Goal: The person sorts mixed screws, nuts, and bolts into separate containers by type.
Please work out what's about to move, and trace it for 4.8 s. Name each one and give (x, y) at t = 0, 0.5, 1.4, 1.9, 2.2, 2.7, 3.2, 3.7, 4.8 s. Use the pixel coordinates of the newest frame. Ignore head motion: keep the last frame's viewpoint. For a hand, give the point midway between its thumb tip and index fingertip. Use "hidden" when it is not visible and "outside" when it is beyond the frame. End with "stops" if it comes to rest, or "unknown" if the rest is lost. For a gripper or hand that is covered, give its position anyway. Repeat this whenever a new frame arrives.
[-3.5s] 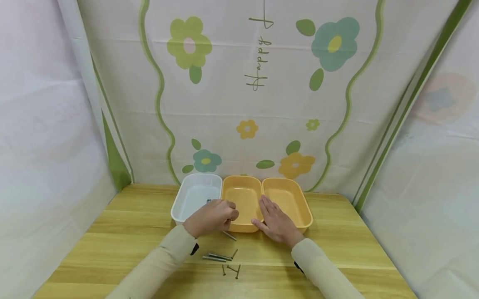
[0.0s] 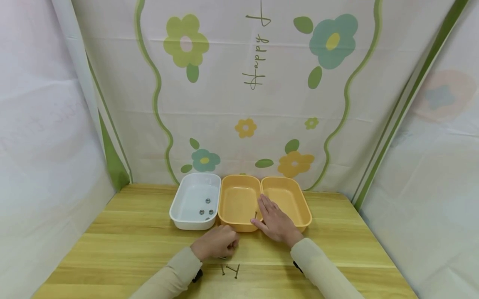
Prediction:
small dark screw: hidden hidden hidden hidden (239, 211) (255, 208) stops
left hand: (230, 251) (229, 248) (230, 221) (237, 209) (239, 206) (235, 212) (232, 232) (224, 257) (221, 275)

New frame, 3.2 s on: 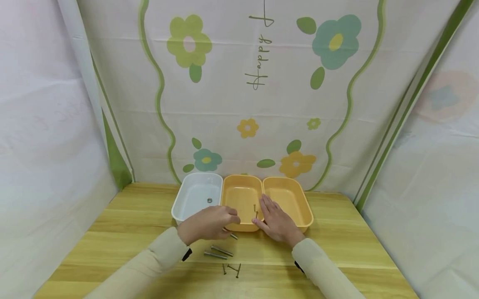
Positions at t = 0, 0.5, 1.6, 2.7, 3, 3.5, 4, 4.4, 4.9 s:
small dark screw: (224, 269) (224, 269) (224, 271) (228, 234) (230, 223) (234, 206) (237, 198) (253, 202) (253, 202)
left hand: (234, 232) (226, 257) (223, 274) (220, 241) (223, 226) (229, 210) (233, 202) (237, 193) (235, 204)

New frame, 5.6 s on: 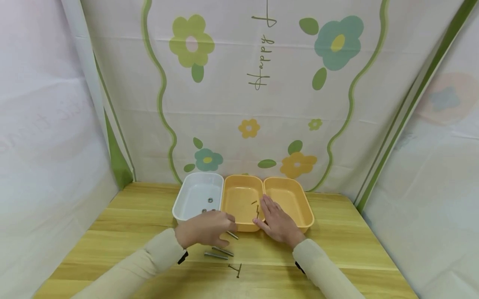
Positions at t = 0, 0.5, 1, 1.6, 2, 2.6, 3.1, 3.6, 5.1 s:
small dark screw: (234, 267) (234, 267) (235, 268) (234, 267) (234, 253) (234, 228) (234, 208) (238, 204) (252, 199)
left hand: (231, 242) (228, 264) (227, 271) (226, 268) (224, 261) (220, 232) (227, 212) (231, 207) (236, 250)

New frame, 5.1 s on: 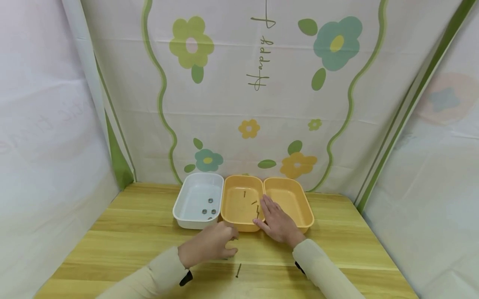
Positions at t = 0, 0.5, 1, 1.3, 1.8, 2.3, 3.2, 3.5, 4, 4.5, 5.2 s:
small dark screw: (239, 271) (239, 271) (239, 270) (241, 270) (238, 261) (239, 240) (241, 207) (239, 203) (250, 203) stops
left hand: (236, 249) (239, 275) (240, 279) (239, 277) (232, 268) (230, 243) (236, 210) (235, 206) (238, 197) (239, 199) (238, 215)

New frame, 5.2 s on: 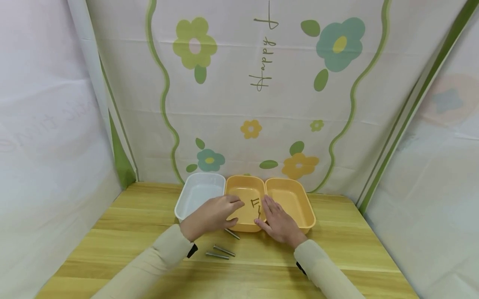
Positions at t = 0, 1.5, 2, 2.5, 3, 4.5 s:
long silver bolt: (231, 233) (231, 233) (231, 233) (233, 238) (235, 243) (253, 222)
left hand: (240, 215) (224, 237) (225, 238) (226, 240) (226, 246) (242, 225)

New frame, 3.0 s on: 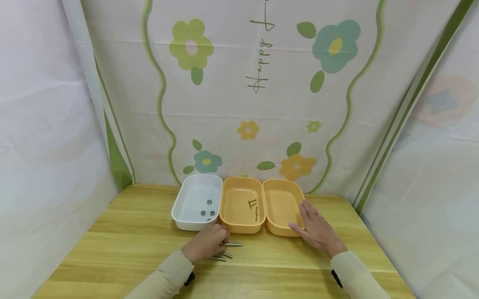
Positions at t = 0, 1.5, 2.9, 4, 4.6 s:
long silver bolt: (233, 244) (250, 223) (277, 210) (278, 214) (278, 214)
left hand: (223, 248) (239, 226) (269, 212) (278, 208) (260, 204)

